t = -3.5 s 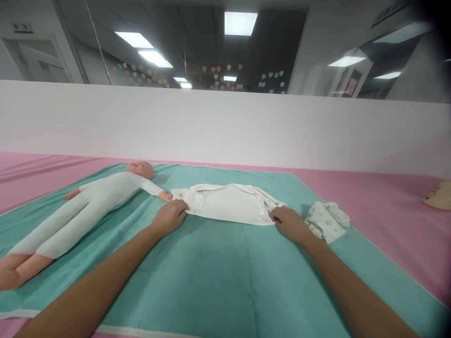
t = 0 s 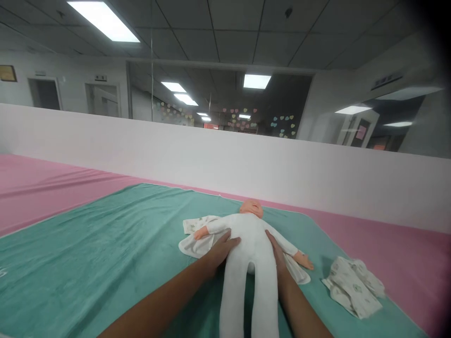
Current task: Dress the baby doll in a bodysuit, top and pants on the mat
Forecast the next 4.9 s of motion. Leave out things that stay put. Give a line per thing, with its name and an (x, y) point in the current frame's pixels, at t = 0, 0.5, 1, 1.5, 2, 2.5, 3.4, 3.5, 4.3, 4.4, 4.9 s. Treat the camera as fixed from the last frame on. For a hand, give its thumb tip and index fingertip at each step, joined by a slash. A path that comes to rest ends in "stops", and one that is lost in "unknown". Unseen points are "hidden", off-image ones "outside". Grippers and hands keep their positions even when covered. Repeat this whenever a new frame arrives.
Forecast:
baby doll with white cloth body: (251, 252) (262, 243) (244, 244) (233, 248) (232, 248) (230, 246) (232, 260) (232, 262) (223, 257) stops
white printed long-sleeved baby top: (211, 239) (224, 247) (222, 235) (227, 230) (226, 233) (225, 234) hidden hidden hidden (262, 252) (257, 254)
left hand: (237, 239)/(237, 231) (202, 231)/(200, 227) (217, 226)/(219, 225) (229, 228)/(229, 228) (218, 243)/(214, 253) (223, 232)/(224, 222) (270, 235)/(277, 230) (271, 234)/(276, 232) (257, 228)/(260, 228) (255, 222)/(257, 221) (260, 233)/(263, 230)

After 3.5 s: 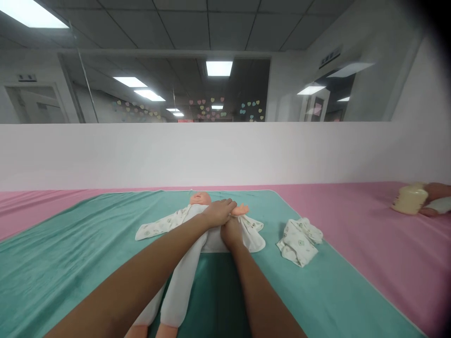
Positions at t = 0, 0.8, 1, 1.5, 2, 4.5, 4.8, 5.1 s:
baby doll with white cloth body: (192, 250) (186, 248) (186, 247) (186, 249) (182, 247) hidden (187, 237) (190, 236)
left hand: (228, 215)/(233, 212) (217, 213)/(221, 211) (215, 208)/(218, 206) (221, 216)/(224, 213) (224, 213)/(224, 211) unknown

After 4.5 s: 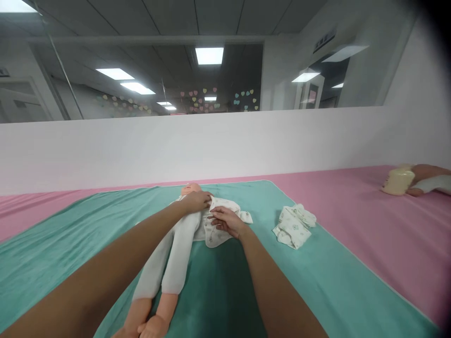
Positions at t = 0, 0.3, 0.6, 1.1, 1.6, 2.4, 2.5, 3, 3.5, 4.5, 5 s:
baby doll with white cloth body: hidden (185, 229) (188, 229) (190, 223) (190, 224) (184, 229) (180, 230) (177, 234) (177, 233) (168, 234) (178, 228)
white printed long-sleeved baby top: (210, 225) (207, 230) (207, 229) (208, 213) (210, 211) (197, 204) (195, 204) (189, 215) (187, 212) (184, 216) (186, 219)
right hand: (214, 214)/(212, 211) (202, 219)/(203, 213) (205, 215)/(206, 209) (227, 208)/(230, 204) (221, 216)/(219, 206) (199, 216)/(201, 221) (193, 216)/(195, 224) (183, 234)/(184, 221) (195, 227)/(194, 225) (174, 244)/(182, 250) (206, 215)/(206, 227)

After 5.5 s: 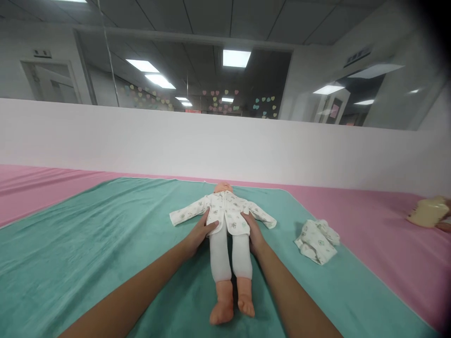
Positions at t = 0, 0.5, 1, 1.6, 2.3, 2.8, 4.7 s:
white printed baby pants: (317, 241) (317, 241) (317, 241) (317, 241) (317, 241) (317, 241) outside
right hand: (242, 212)/(238, 204) (243, 216)/(241, 206) (235, 236)/(231, 232) (246, 231)/(247, 236) (248, 234)/(243, 225) (244, 236)/(237, 235) outside

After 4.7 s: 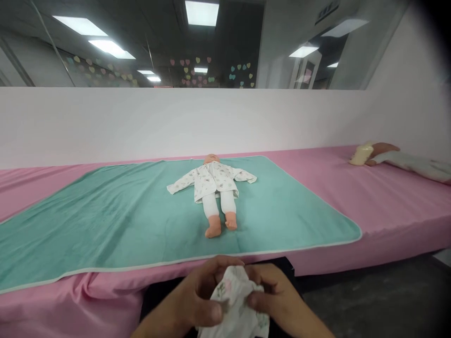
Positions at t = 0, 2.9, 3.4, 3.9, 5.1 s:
white printed baby pants: (234, 305) hidden outside (219, 236) (220, 200)
right hand: (247, 301)/(260, 299) outside outside/(216, 303) (243, 262)/(216, 244) (237, 205)/(226, 196)

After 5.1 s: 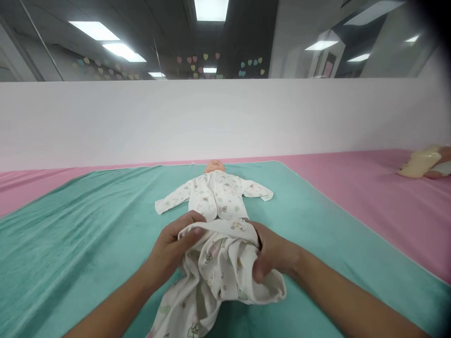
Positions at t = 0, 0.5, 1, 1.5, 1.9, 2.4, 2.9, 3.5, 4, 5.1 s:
baby doll with white cloth body: (217, 208) (217, 208) (217, 208) (217, 208) (217, 208) (217, 208) (217, 208) (222, 211) (225, 205) (202, 204)
white printed baby pants: (215, 268) (241, 271) (225, 311) (230, 324) (253, 323) outside (236, 320) (229, 312) (222, 280) (209, 269)
left hand: (205, 227)/(211, 232) (255, 257)/(248, 215) (235, 296)/(240, 298) (248, 318)/(243, 318) (257, 292)/(248, 302) (264, 312)/(260, 284) (223, 304)/(234, 269) (244, 273)/(239, 236) (225, 222)/(234, 220) (195, 218)/(200, 211)
right hand: (250, 280)/(229, 244) (238, 246)/(233, 238) (245, 270)/(260, 267) (256, 286)/(246, 277) (273, 303)/(251, 291) (271, 316)/(259, 309) (254, 280)/(251, 277) (262, 273)/(245, 259) (263, 244)/(252, 234) (201, 230)/(203, 227)

